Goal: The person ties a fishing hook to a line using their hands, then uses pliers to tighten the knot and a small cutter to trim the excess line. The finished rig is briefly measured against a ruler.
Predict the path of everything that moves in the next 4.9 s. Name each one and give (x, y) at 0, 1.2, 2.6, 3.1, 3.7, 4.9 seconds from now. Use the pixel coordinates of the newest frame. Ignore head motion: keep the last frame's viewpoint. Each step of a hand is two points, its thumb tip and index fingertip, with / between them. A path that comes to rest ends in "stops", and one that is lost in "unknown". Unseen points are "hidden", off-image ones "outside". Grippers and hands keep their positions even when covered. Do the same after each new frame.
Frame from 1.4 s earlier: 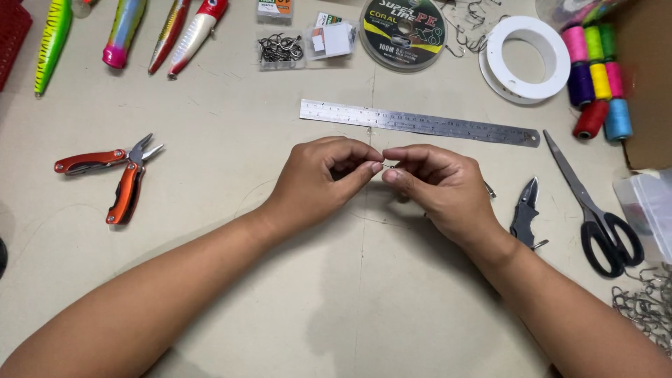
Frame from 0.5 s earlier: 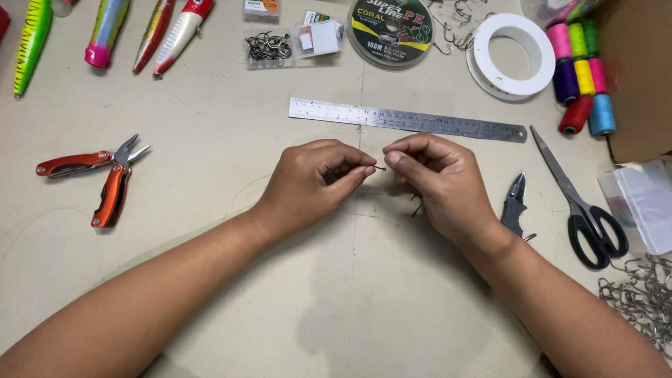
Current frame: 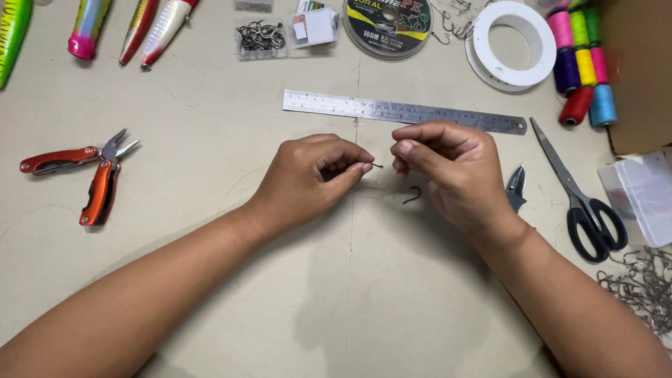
small dark fishing hook: (376, 165) (374, 163) (373, 172) (370, 176) (357, 179) (368, 176)
small dark fishing hook: (414, 193) (411, 192) (404, 199) stops
thin fishing line: (388, 155) (382, 158) (375, 172) (371, 176) stops
left hand: (361, 163)/(369, 157) (360, 162)/(366, 156) (367, 169)/(370, 138) (367, 171)/(371, 171) (362, 191)/(377, 174) (366, 182)/(372, 172)
right hand: (402, 146)/(397, 134) (386, 149)/(388, 134) (377, 176)/(384, 147) (368, 187)/(376, 151) (368, 184)/(377, 151) (374, 182)/(382, 153)

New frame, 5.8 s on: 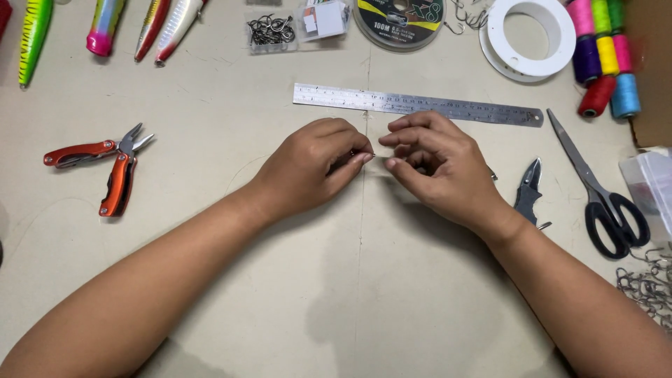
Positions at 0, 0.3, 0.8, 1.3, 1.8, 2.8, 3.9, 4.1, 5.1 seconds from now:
left hand: (364, 155)/(369, 148) (362, 157)/(368, 148) (361, 156)/(366, 149) (360, 154)/(366, 148) (367, 156)/(371, 153) (369, 158)/(371, 154) (372, 166)/(377, 156) (372, 166)/(376, 159) (365, 157)/(369, 153)
right hand: (391, 161)/(383, 139) (388, 155)/(383, 146) (401, 143)/(394, 146) (419, 130)/(407, 133) (394, 151)/(390, 144) (393, 157)/(389, 153) (386, 163)/(387, 160) (385, 164)/(386, 159) (389, 159)/(387, 155)

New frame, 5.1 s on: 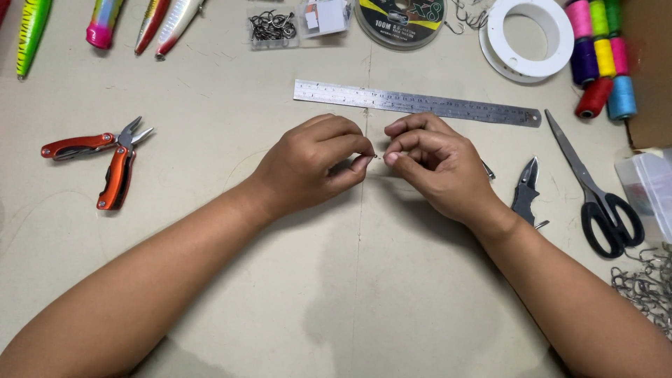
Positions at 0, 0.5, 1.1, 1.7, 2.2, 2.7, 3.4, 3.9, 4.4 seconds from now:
thin fishing line: (381, 158) (383, 157) (379, 162) (381, 161) (383, 149) (383, 150) (383, 147) (382, 146) (374, 146)
right hand: (390, 156)/(388, 153) (394, 153)/(390, 154) (383, 162)/(385, 159) (386, 161)/(387, 160) (391, 155)/(389, 145) (395, 146)/(393, 142) (392, 142)/(389, 134) (389, 139)/(388, 133) (373, 157)/(373, 156)

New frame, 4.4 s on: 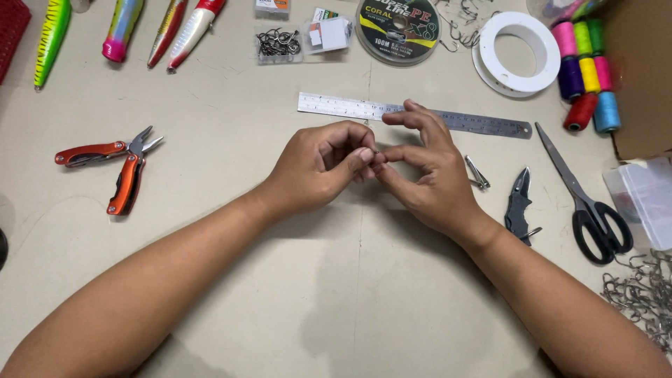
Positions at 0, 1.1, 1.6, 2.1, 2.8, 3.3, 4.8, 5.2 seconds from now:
small dark fishing hook: (375, 153) (373, 142) (376, 149) (378, 157) (378, 155) (373, 147) (377, 155) (385, 165)
small dark fishing hook: hidden (369, 161) (371, 165) (372, 172) (374, 172) (370, 171) (372, 167) (373, 176)
left hand: (368, 152)/(377, 152) (364, 144)/(369, 141) (366, 150)/(369, 150) (376, 158)/(371, 156) (367, 152)/(370, 155) (362, 146)/(367, 147) (368, 153)/(369, 155) (375, 159)/(376, 163)
right hand: (376, 165)/(376, 164) (380, 153)/(385, 153) (384, 151)/(385, 160) (384, 152)/(388, 153) (386, 153)/(385, 157) (385, 157)/(383, 152) (392, 146)/(391, 155) (390, 148)/(392, 149)

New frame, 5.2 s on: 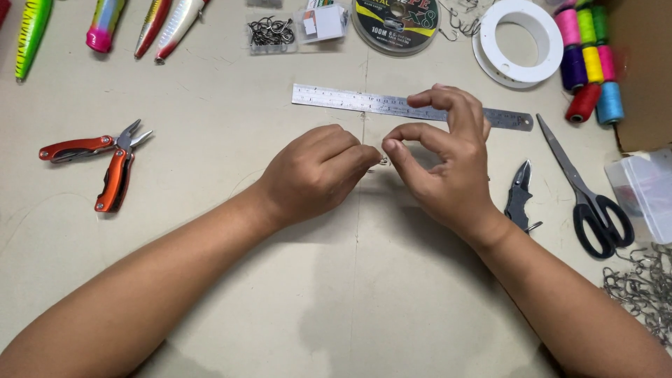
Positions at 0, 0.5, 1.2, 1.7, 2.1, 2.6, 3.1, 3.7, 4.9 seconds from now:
small dark fishing hook: (382, 161) (373, 148) (373, 146) (373, 145) (377, 154) (380, 164) (373, 152) (368, 139) (383, 161)
small dark fishing hook: (371, 171) (367, 165) (363, 160) (368, 156) (367, 167) (369, 169) (370, 170) (366, 163) hidden
thin fishing line: (384, 154) (374, 152) (368, 148) (373, 153) (380, 150) (382, 156) (375, 154) (369, 149) (389, 152)
left hand: (372, 154)/(373, 158) (360, 146)/(365, 149) (361, 145)/(367, 146) (362, 145)/(362, 146) (366, 152)/(366, 153) (373, 159)/(372, 158) (364, 151)/(374, 150) (358, 140)/(362, 143) (376, 157)/(373, 159)
right hand: (387, 142)/(390, 143) (375, 162)/(374, 160) (369, 151)/(368, 139) (377, 157)/(375, 158) (388, 143)/(389, 145) (384, 145)/(386, 147) (376, 158)/(377, 158) (375, 156)/(373, 149) (397, 139)/(401, 143)

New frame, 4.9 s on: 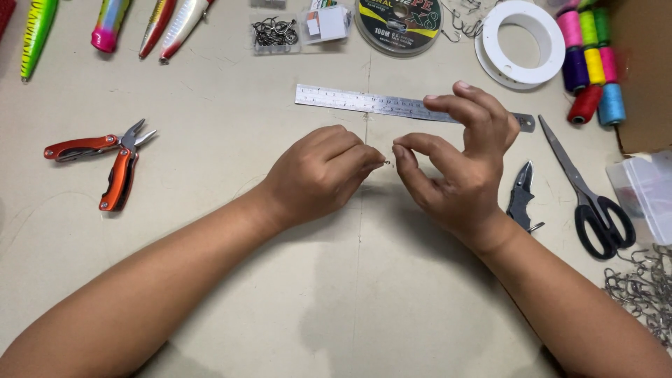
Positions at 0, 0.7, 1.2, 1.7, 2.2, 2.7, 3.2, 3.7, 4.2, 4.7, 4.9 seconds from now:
small dark fishing hook: (385, 162) (389, 165) (373, 142) (373, 143) (374, 143) (384, 159) (378, 150) (374, 139) (374, 143) (380, 154) (383, 157)
small dark fishing hook: hidden (388, 176) (363, 163) (362, 162) (361, 162) (366, 163) (370, 164) (362, 158) (362, 160) hidden hidden
thin fishing line: (392, 153) (390, 161) (371, 147) (368, 146) (374, 150) (386, 151) (380, 151) (374, 143) (372, 152) (383, 152) (386, 151)
left hand: (379, 158)/(376, 160) (378, 161)/(385, 161) (363, 143)/(371, 139) (364, 143)/(372, 140) (362, 143)/(365, 142) (374, 159)/(375, 157) (365, 149)/(374, 148) (364, 142)/(367, 144) (365, 143)/(366, 144) (369, 151)/(370, 152) (373, 157)/(375, 155)
right hand: (400, 140)/(404, 144) (387, 157)/(388, 157) (389, 158)/(380, 150) (371, 154)/(372, 143) (379, 152)/(382, 155) (391, 137)/(394, 140) (386, 149)/(387, 149) (374, 154)/(377, 144) (373, 159)/(374, 157) (389, 142)/(392, 147) (392, 140)/(394, 143)

